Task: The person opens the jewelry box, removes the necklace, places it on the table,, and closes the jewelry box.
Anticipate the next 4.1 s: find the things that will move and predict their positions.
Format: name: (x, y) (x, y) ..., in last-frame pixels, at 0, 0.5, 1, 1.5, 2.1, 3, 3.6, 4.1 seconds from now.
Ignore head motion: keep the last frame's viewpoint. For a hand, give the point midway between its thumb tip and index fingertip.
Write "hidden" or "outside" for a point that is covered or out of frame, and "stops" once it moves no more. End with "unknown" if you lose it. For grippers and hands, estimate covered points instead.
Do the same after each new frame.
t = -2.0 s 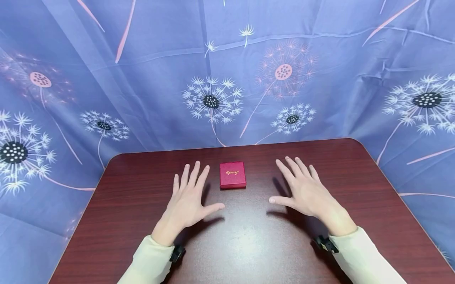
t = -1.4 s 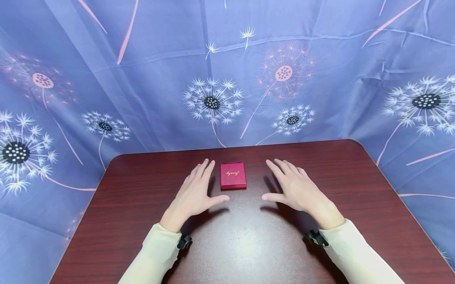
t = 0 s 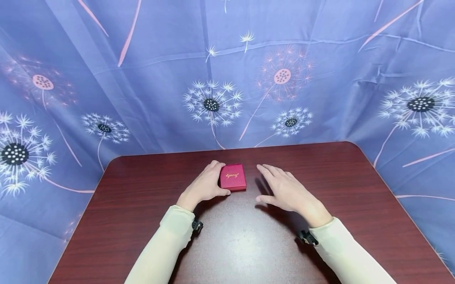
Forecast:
red jewelry box lid with gold lettering: (233, 176) (236, 177) (241, 181) (243, 185) (245, 189) stops
red jewelry box base: (235, 189) (238, 191) (242, 195) (244, 200) (246, 204) stops
left hand: (230, 178) (233, 180) (237, 183) (239, 187) (242, 191) stops
right hand: (260, 182) (259, 182) (257, 183) (255, 186) stops

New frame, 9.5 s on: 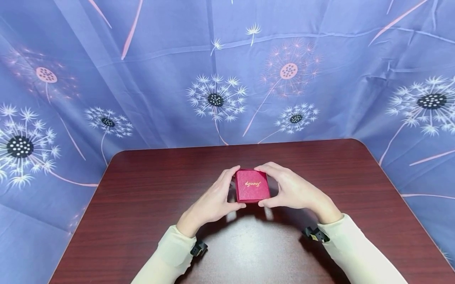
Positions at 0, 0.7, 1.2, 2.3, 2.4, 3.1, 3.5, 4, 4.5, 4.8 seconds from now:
red jewelry box lid with gold lettering: (252, 185) (253, 183) (253, 184) (275, 184) (277, 184) (301, 189) (314, 195) (322, 197) (324, 199) (324, 199)
red jewelry box base: (251, 201) (251, 201) (250, 201) (247, 193) (247, 193) (247, 200) stops
black foam insert: hidden hidden hidden (246, 189) (247, 189) (247, 198) stops
silver necklace: hidden hidden hidden (247, 191) (247, 192) (247, 200) stops
left hand: (245, 186) (244, 185) (244, 185) (242, 190) (242, 191) (242, 198) stops
right hand: (259, 187) (259, 186) (259, 186) (280, 184) (282, 185) (307, 190) (320, 196) (329, 199) (333, 202) (333, 202)

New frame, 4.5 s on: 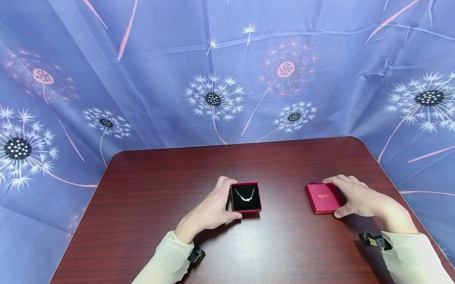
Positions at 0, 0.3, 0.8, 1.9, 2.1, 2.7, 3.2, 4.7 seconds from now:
red jewelry box base: (246, 200) (246, 201) (246, 205) (247, 209) stops
black foam insert: (246, 197) (246, 197) (245, 201) (246, 206) stops
left hand: (241, 198) (242, 198) (241, 202) (242, 208) (242, 208) (243, 209) (240, 204) (240, 206)
right hand: (331, 200) (332, 200) (320, 195) (267, 204) (260, 204) (258, 206) (259, 206) (258, 200)

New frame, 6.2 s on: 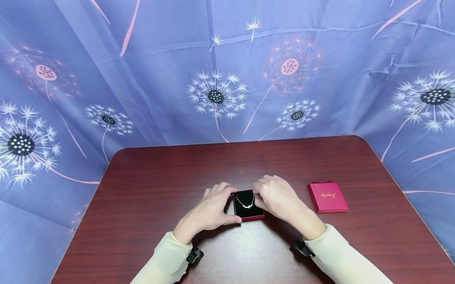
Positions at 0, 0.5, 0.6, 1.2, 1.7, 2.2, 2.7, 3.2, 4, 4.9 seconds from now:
black foam insert: (247, 204) (248, 204) (248, 204) (248, 205) (248, 205) (249, 204) (249, 204) (249, 200) (251, 192) (249, 193)
silver necklace: (247, 207) (247, 207) (247, 207) (248, 208) (248, 209) (249, 210) (249, 208) (249, 203) (251, 195) (249, 196)
left hand: (242, 206) (242, 205) (242, 205) (242, 205) (242, 205) (242, 204) (242, 204) (242, 206) (240, 190) (242, 195)
right hand: (262, 197) (257, 195) (256, 194) (256, 195) (257, 197) (257, 198) (257, 196) (258, 190) (261, 182) (259, 181)

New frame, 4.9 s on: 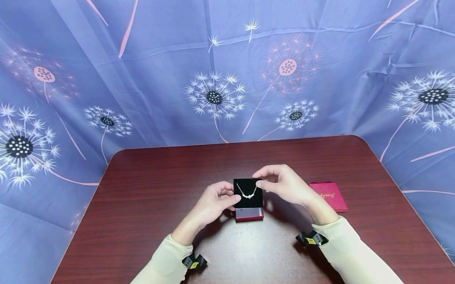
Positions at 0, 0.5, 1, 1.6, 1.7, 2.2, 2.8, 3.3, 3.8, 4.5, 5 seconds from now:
silver necklace: (248, 196) (247, 196) (246, 194) (245, 196) (245, 196) (242, 193) (242, 186) (239, 179) (236, 178) (233, 179) (237, 174)
right hand: (258, 182) (257, 179) (251, 189) (248, 196) (248, 196) (248, 196) (248, 187) (244, 179) (240, 177) (235, 177) (240, 173)

